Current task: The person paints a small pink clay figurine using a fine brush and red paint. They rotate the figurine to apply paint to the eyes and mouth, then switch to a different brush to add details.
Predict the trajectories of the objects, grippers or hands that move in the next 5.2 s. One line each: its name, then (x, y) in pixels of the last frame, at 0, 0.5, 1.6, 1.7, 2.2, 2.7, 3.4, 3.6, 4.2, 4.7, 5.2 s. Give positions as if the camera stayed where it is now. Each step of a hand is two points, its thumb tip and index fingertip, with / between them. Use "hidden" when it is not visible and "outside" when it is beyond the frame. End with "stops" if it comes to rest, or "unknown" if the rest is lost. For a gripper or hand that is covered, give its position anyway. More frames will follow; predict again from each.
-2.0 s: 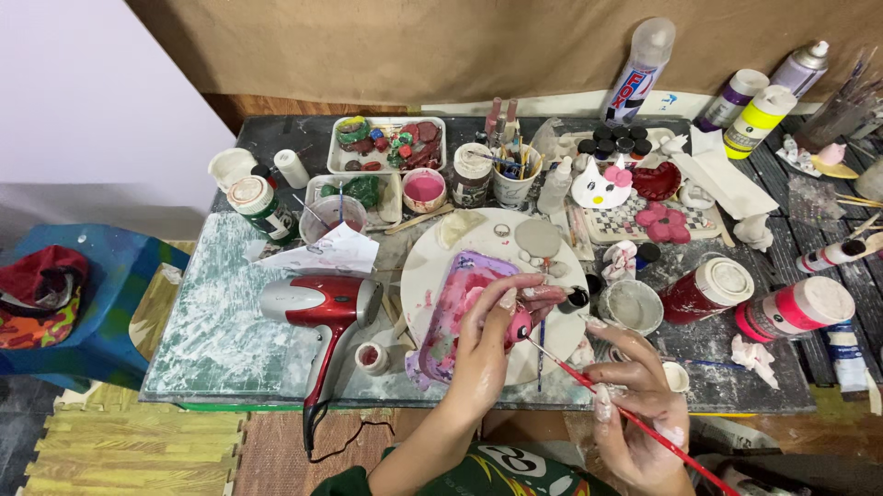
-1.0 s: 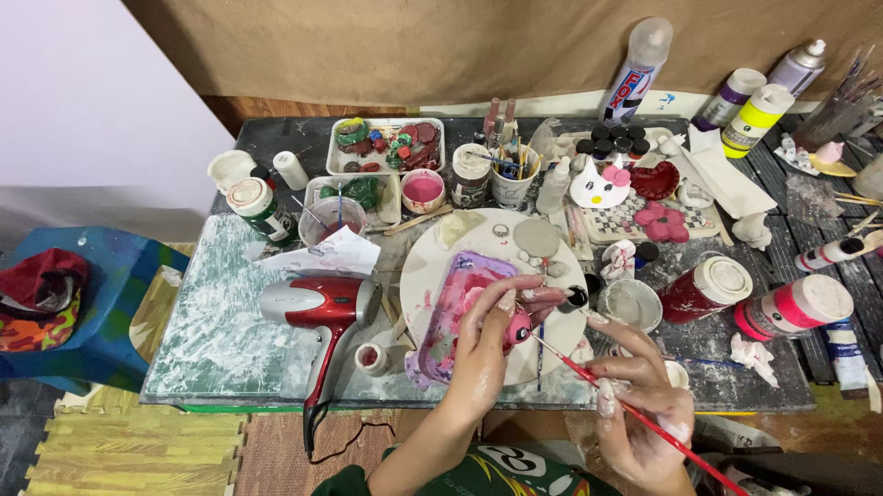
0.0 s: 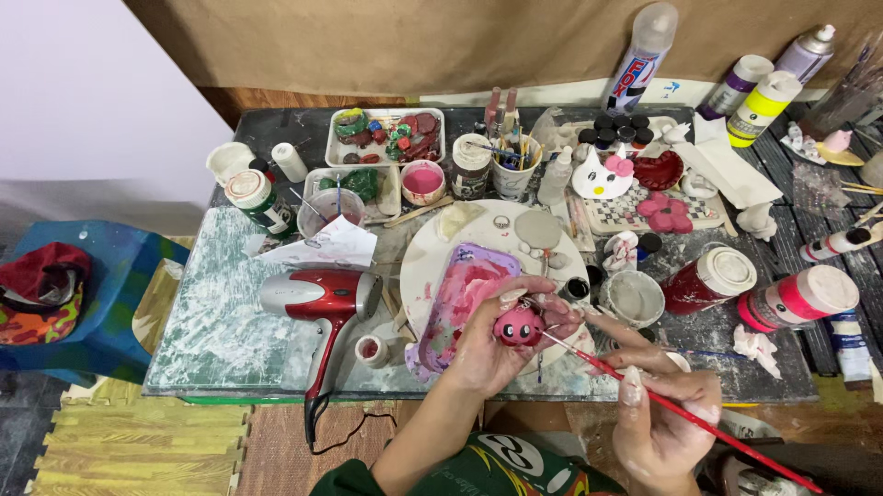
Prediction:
right hand: (627, 376)/(659, 375) (613, 378)/(644, 376) (615, 377)/(645, 376) (612, 378)/(641, 377) (610, 383)/(640, 379) (615, 382)/(643, 378) (625, 376)/(656, 374) stops

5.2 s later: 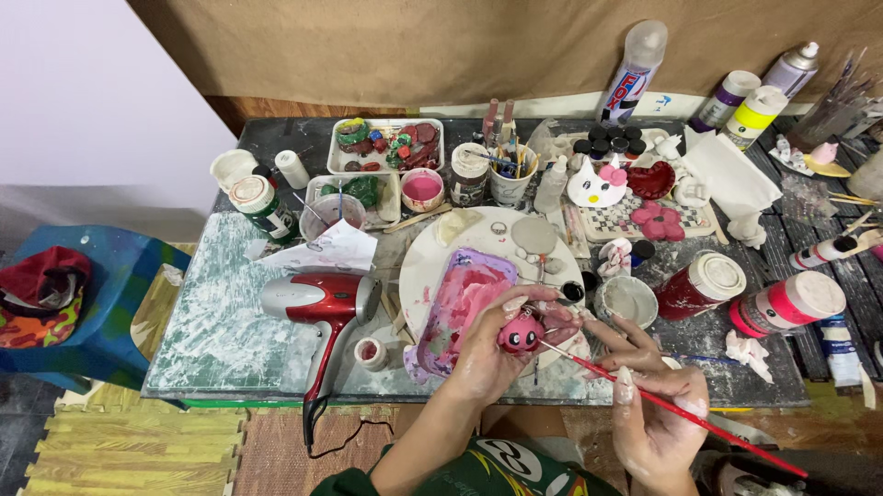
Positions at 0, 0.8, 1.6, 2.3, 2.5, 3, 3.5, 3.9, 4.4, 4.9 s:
red fine paintbrush: (671, 406) (672, 405) (683, 404) (657, 416) (658, 415) (661, 412) (662, 412) (669, 419) (643, 417) (627, 411)
right hand: (617, 375)/(646, 376) (621, 371)/(645, 374) (637, 373)/(659, 375) (608, 383)/(633, 382) (606, 382)/(633, 379) (612, 379)/(638, 381) (610, 381)/(632, 382) (633, 387)/(661, 386) (601, 383)/(608, 396) (590, 387)/(610, 387)

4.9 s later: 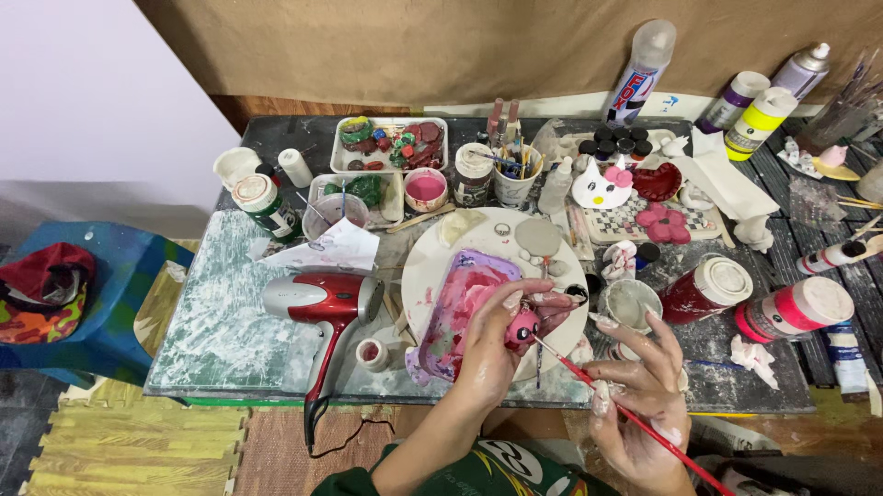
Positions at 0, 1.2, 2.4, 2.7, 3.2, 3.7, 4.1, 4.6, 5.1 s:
small pink clay figurine: (521, 327) (521, 331) (521, 331) (522, 333) (519, 326) (493, 286) (489, 289) (468, 287) (441, 289)
red fine paintbrush: (631, 416) (632, 422) (661, 415) (664, 415) (685, 414) (699, 394) (677, 381) (687, 361) (663, 318)
left hand: (511, 299)/(548, 285) (512, 304)/(548, 287) (509, 297)/(548, 292) (508, 301)/(548, 293) (507, 293)/(545, 286) (481, 259)/(514, 245) (479, 267)/(510, 250) (458, 267)/(488, 248) (423, 270)/(450, 252)
right hand: (594, 391)/(614, 391) (595, 392)/(618, 392) (609, 373)/(632, 371) (609, 374)/(632, 371) (638, 375)/(664, 378) (677, 371)/(695, 375) (641, 352)/(662, 358) (646, 332)/(669, 341) (654, 310)/(658, 313)

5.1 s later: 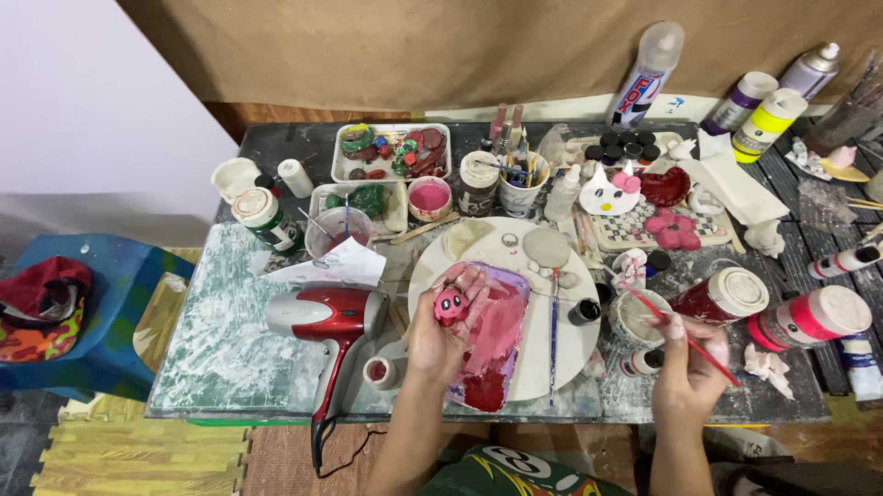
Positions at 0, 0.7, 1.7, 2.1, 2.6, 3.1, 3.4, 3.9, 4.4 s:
small pink clay figurine: (451, 306) (443, 319) (427, 328) (368, 337) (346, 333) (443, 328) (490, 321) (514, 325) (515, 325)
red fine paintbrush: (683, 336) (558, 357) (517, 218) (353, 213) stops
crumpled paint-stained tissue: (593, 365) (593, 365) (593, 365) (593, 365) (593, 365) (593, 365) (593, 365) (598, 365) (649, 371)
left hand: (433, 287)/(460, 267) (427, 301)/(453, 280) (409, 309)/(434, 286) (348, 318)/(375, 291) (325, 319)/(349, 291) (430, 305)/(459, 285) (479, 300)/(507, 283) (504, 303)/(534, 288) (502, 301)/(533, 287)
right hand: (673, 326)/(677, 330) (554, 359)/(561, 355) (524, 224)/(533, 212) (356, 225)/(368, 215) (363, 205)/(375, 186) (607, 296)/(600, 270) (728, 345)/(731, 327) (580, 369)/(590, 356) (666, 385)/(660, 374)

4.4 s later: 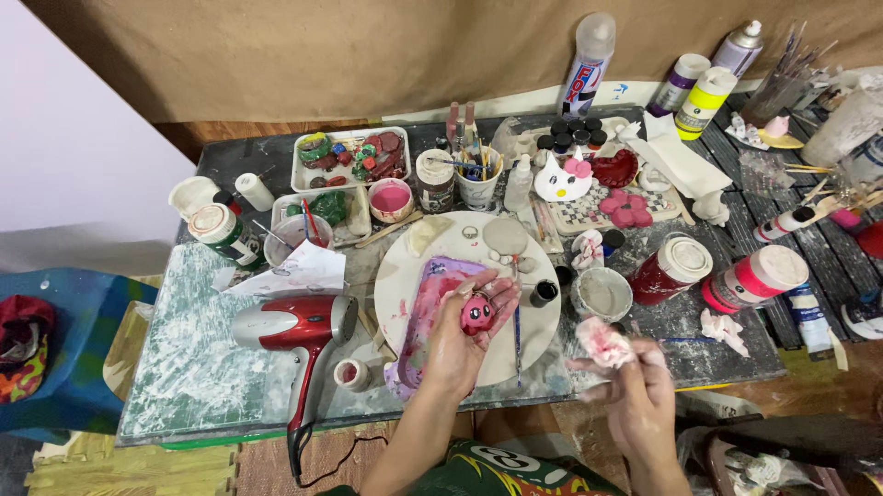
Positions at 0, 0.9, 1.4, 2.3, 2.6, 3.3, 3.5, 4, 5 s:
small pink clay figurine: (477, 314) (471, 319) (472, 325) (472, 326) (472, 325) (470, 326) (470, 326) (466, 325) (433, 410)
crumpled paint-stained tissue: (603, 343) (568, 334) (547, 359) (516, 349) (528, 349) (523, 353) (529, 356) (615, 325) (647, 372)
left hand: (463, 291)/(492, 275) (457, 298)/(488, 279) (460, 301)/(490, 283) (459, 299)/(483, 282) (458, 300)/(482, 282) (456, 300)/(481, 283) (454, 303)/(481, 284) (450, 300)/(481, 284) (416, 389)/(445, 366)
right hand: (626, 356)/(619, 347) (574, 346)/(600, 311) (551, 363)/(542, 344) (504, 347)/(506, 327) (509, 343)/(515, 322) (506, 353)/(510, 333) (510, 357)/(515, 340) (612, 324)/(619, 306) (624, 385)/(658, 363)

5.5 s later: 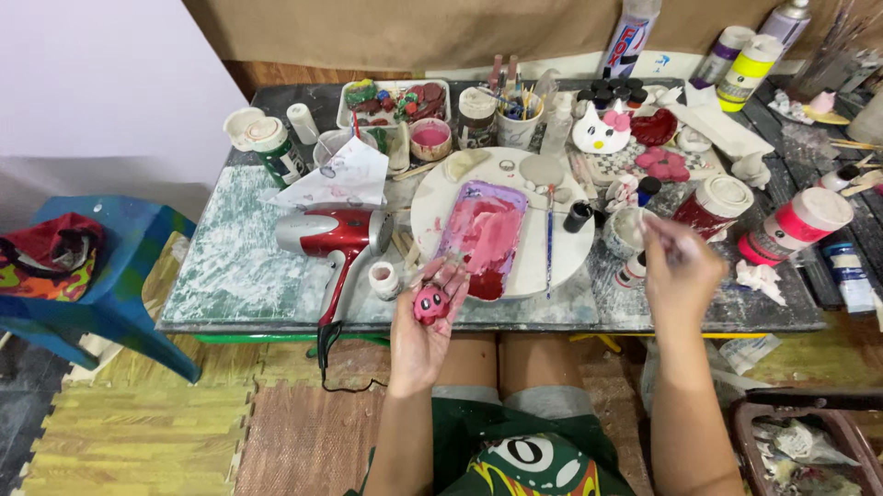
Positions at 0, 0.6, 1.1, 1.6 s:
small pink clay figurine: (430, 304) (384, 304) (253, 335) (280, 324)
left hand: (414, 285)/(439, 262) (364, 288)/(386, 265) (224, 331)/(238, 295) (254, 318)/(269, 289)
right hand: (647, 228)/(652, 220) (571, 266)/(583, 247) (331, 320)/(345, 286) (333, 301)/(349, 280)

